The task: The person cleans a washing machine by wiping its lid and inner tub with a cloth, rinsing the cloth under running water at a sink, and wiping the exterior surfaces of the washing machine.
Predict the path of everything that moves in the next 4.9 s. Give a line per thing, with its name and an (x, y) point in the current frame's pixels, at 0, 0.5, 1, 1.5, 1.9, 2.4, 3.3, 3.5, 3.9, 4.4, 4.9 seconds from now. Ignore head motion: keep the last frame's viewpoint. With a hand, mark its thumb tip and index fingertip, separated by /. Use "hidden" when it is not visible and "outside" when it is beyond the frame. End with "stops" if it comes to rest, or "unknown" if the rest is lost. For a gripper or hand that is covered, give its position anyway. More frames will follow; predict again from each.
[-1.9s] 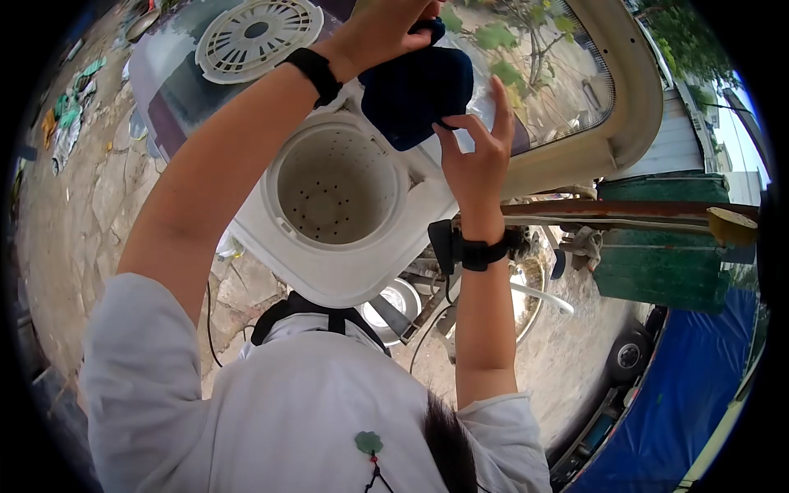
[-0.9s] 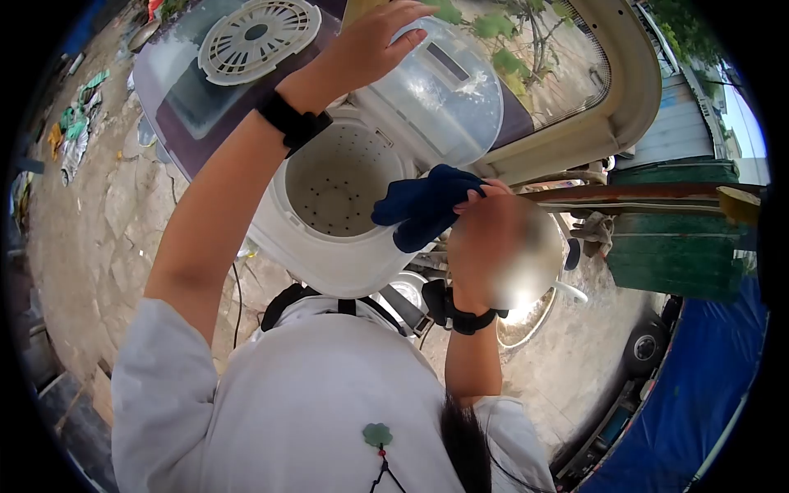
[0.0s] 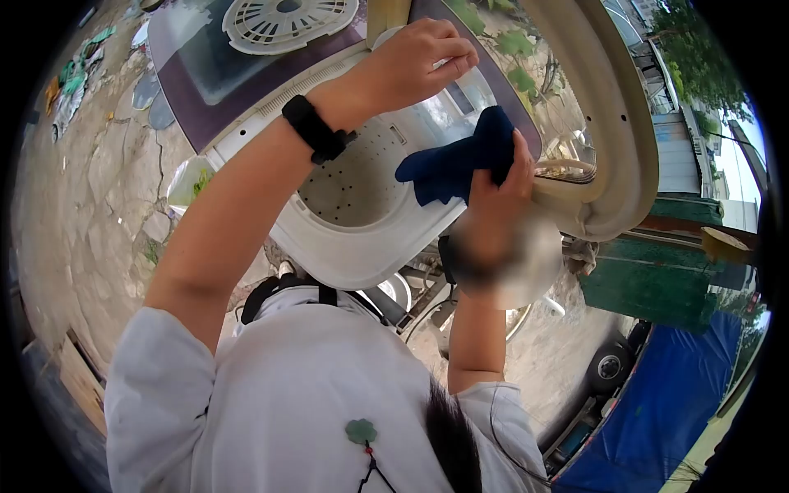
dark blue cloth: (459, 160) (473, 139) (469, 152) (462, 157) (443, 170) (451, 154) (424, 122) (422, 135) (435, 133) (447, 134) (460, 130)
translucent round inner lid: (450, 111) (444, 111) (452, 110) (460, 107) (467, 118) (461, 112) (430, 88) (424, 93) (430, 91) (435, 90) (448, 89)
left hand: (470, 66)/(473, 56) (486, 59)/(499, 49) (471, 61)/(463, 56) (476, 58)/(476, 55) (476, 64)/(466, 60) (462, 68)/(455, 65) (400, 68)/(441, 50) (399, 65)/(448, 42) (396, 65)/(448, 42) (414, 64)/(455, 35) (414, 55)/(455, 35)
right hand: (483, 165)/(516, 132) (511, 108)/(537, 85) (510, 151)/(534, 129) (509, 138)/(542, 118) (481, 174)/(507, 164) (481, 157)/(514, 139) (464, 111)/(476, 81) (451, 87)/(458, 50) (461, 99)/(479, 66) (469, 90)/(484, 59) (493, 115)/(515, 98)

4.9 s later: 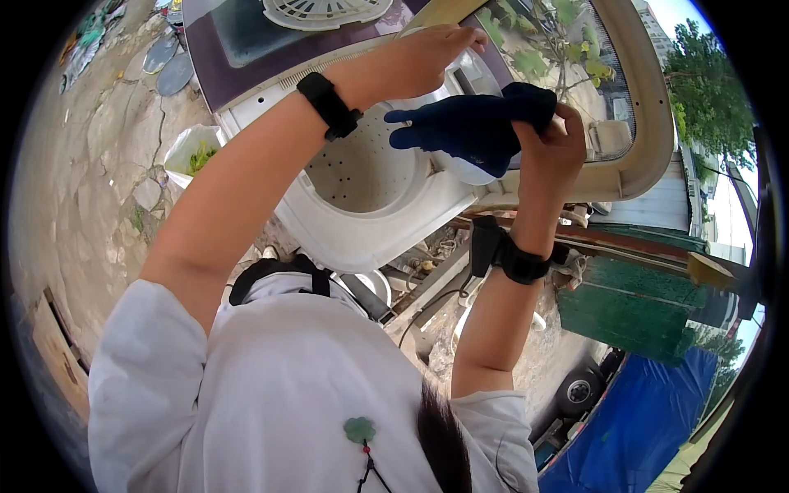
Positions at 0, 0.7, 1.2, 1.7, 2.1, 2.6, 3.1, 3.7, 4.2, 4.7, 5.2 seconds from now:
dark blue cloth: (475, 126) (478, 182) (473, 227) (373, 178) (359, 135) (369, 148) (356, 206) (355, 192) (357, 166) (411, 182) (410, 188)
translucent round inner lid: (466, 89) (441, 108) (365, 147) (356, 143) stops
left hand: (442, 51)/(483, 39) (426, 73)/(448, 61) (281, 169)/(311, 158) (301, 222)/(314, 188) (305, 221)/(316, 184) (300, 220)/(314, 183) (286, 207)/(299, 189) (318, 203)/(326, 186) (297, 116)/(281, 100) (375, 169)/(389, 150) (362, 177)/(373, 158)
right hand: (508, 115)/(529, 104) (551, 215)/(563, 206) (499, 238)/(518, 216) (371, 184)/(390, 146) (353, 91)/(381, 71) (364, 106)/(373, 72) (337, 221)/(334, 183) (357, 188)/(362, 158) (397, 223)/(404, 206) (430, 213)/(439, 203) outside

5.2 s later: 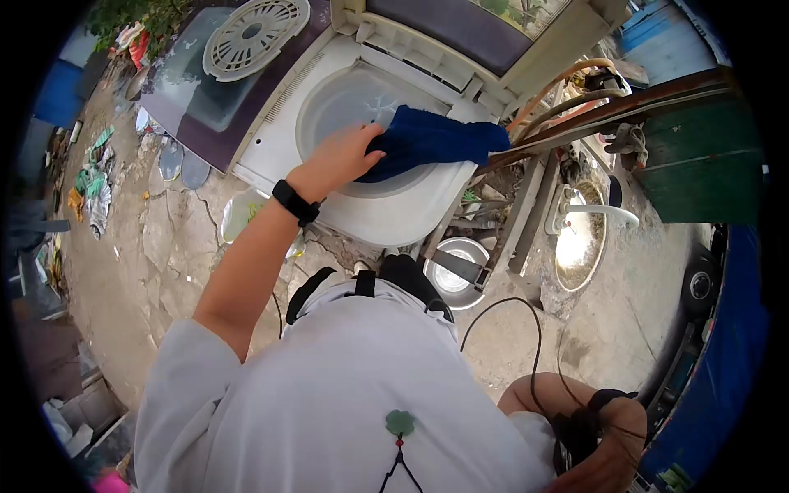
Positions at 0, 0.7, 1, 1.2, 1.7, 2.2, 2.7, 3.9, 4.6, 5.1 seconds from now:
dark blue cloth: (425, 139) (389, 116) (438, 90) (433, 100) (442, 49) (490, 79) (477, 85) (495, 80) (524, 65) outside
purple washing machine lid with window: (487, 22) (487, 22) (487, 22) (487, 22) (483, 24) outside stops
left hand: (377, 153)/(377, 132) (339, 98)/(331, 84) (419, 86)/(432, 73) (419, 111)/(433, 94) (423, 9)/outside (458, 17)/(475, 4) (460, 70)/(485, 46) (477, 79)/(486, 63) (505, 52)/(520, 36) unknown
right hand: (600, 490)/outside (470, 105)/(477, 101) (444, 99)/(461, 75) (444, 114)/(458, 92) (472, 104)/(477, 71) (527, 123)/(546, 114) (480, 133)/(491, 107) (500, 81)/(523, 49) (530, 66)/(560, 43) unknown

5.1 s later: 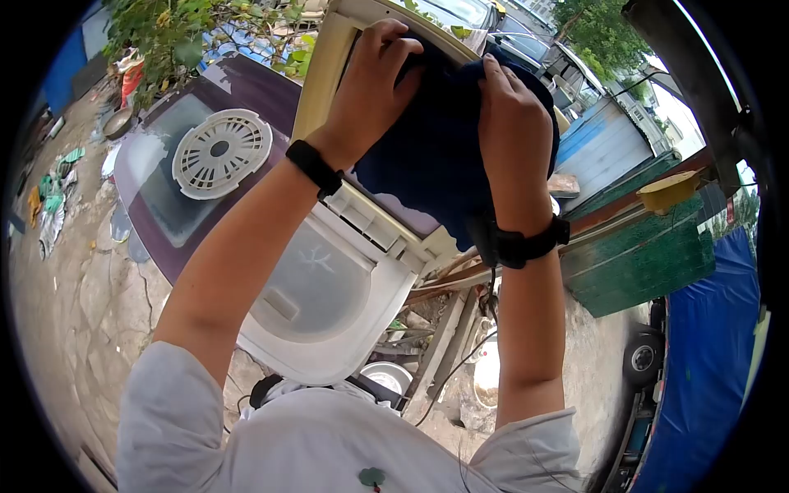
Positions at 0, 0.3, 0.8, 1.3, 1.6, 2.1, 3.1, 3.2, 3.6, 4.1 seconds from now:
dark blue cloth: (441, 136) (399, 100) (333, 71) (462, 177) (472, 179) (340, 93) (312, 145) (317, 147) (316, 148) (295, 170)
purple washing machine lid with window: (419, 136) (411, 133) (399, 139) (404, 124) (403, 125) (404, 142) (424, 138) (432, 144) (415, 149) (415, 149)
left hand: (416, 70)/(420, 49) (348, 48)/(337, 26) (324, 35)/(315, 24) (317, 75)/(313, 63) (315, 77)/(311, 67) (305, 79)/(307, 77) (295, 76)/(304, 63) (303, 85)/(311, 64) (285, 144)/(289, 138) (273, 149)/(267, 113)
right hand: (491, 89)/(492, 57) (401, 18)/(406, 20) outside/(365, 3) (533, 139)/(540, 126) (519, 115)/(522, 91) outside (306, 132)/(313, 98) (318, 117)/(319, 81) (295, 152)/(299, 136) (314, 208)/(315, 191)

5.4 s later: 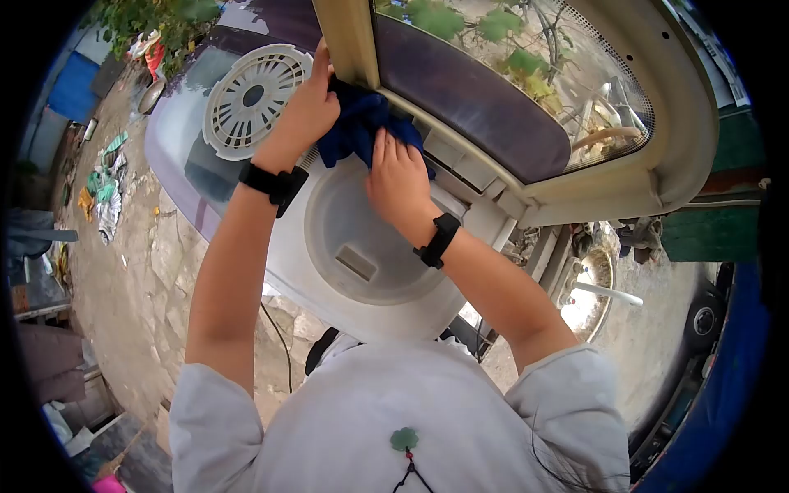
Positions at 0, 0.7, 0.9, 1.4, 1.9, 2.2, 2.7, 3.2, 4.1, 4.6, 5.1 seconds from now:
dark blue cloth: (364, 123) (352, 114) (360, 118) (365, 122) (371, 127) (376, 135) (376, 137) (374, 136) (404, 157) (436, 183) (416, 180)
purple washing machine lid with window: (518, 74) (517, 78) (518, 69) (520, 77) (517, 76) (516, 82) (516, 84) (521, 84) (521, 92) (518, 92) (517, 82)
left hand: (330, 93)/(326, 39) (305, 6)/(326, 29) outside/(327, 38) outside/(323, 38) outside/(319, 40) outside/(331, 46) outside/(325, 44) outside/(326, 44) outside/(327, 44) outside/(333, 44) outside/(331, 46)
right hand: (372, 171)/(384, 131) (359, 154)/(378, 120) (386, 185)/(393, 146) (379, 173)/(401, 142) (416, 210)/(425, 166) (406, 188)/(424, 151) (402, 179)/(419, 152) (398, 183)/(412, 160) (441, 209)/(459, 193) (512, 224)/(515, 214) (429, 243)/(443, 206)

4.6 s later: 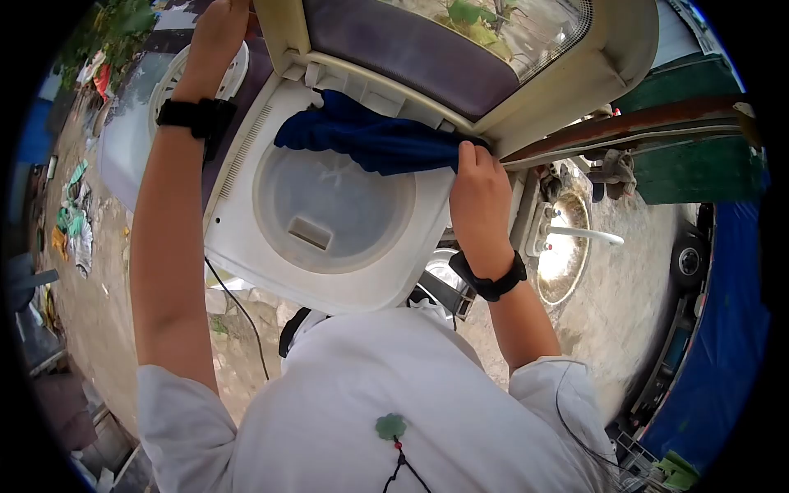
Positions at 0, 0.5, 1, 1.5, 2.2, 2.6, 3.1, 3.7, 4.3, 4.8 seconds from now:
dark blue cloth: (376, 136) (355, 136) (318, 102) (366, 196) (545, 251) (449, 351) (411, 266) (345, 210) (313, 277) (415, 205)
purple washing machine lid with window: (450, 31) (447, 22) (453, 19) (442, 15) (366, 91) (306, 249) (315, 215) (298, 209) (308, 200) (308, 200)
left hand: outside/(255, 19) outside/(254, 22) outside/(260, 16) outside unknown
right hand: (465, 167)/(466, 154) (379, 199)/(387, 157) (291, 131)/(279, 105) (393, 196)/(378, 173) (604, 269)/(630, 224) (447, 337)/(459, 328) (415, 254)/(420, 227) (344, 233)/(325, 190) (352, 281)/(335, 245) (462, 146)/(487, 99)

